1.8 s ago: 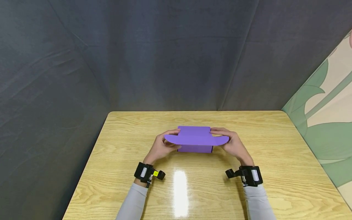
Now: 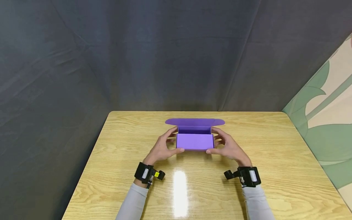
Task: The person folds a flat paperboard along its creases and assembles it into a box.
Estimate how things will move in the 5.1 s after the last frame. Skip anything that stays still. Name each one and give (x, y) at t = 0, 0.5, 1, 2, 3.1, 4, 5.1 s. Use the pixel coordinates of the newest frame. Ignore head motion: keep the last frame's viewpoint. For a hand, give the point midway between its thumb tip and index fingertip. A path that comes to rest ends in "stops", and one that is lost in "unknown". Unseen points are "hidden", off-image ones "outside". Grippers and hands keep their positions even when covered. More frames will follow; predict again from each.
left hand: (185, 138) (185, 138) (185, 139) (185, 139) (175, 129) (174, 128) (177, 131)
right hand: (213, 139) (212, 138) (212, 140) (212, 141) (223, 129) stops

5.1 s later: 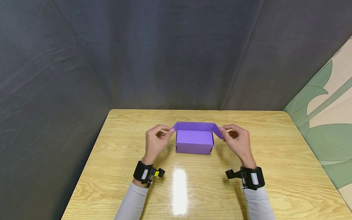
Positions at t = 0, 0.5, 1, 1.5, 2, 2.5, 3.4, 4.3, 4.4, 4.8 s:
right hand: (225, 130) (221, 130) (220, 128) (219, 128) (218, 128) (218, 130) (217, 131) (216, 133) stops

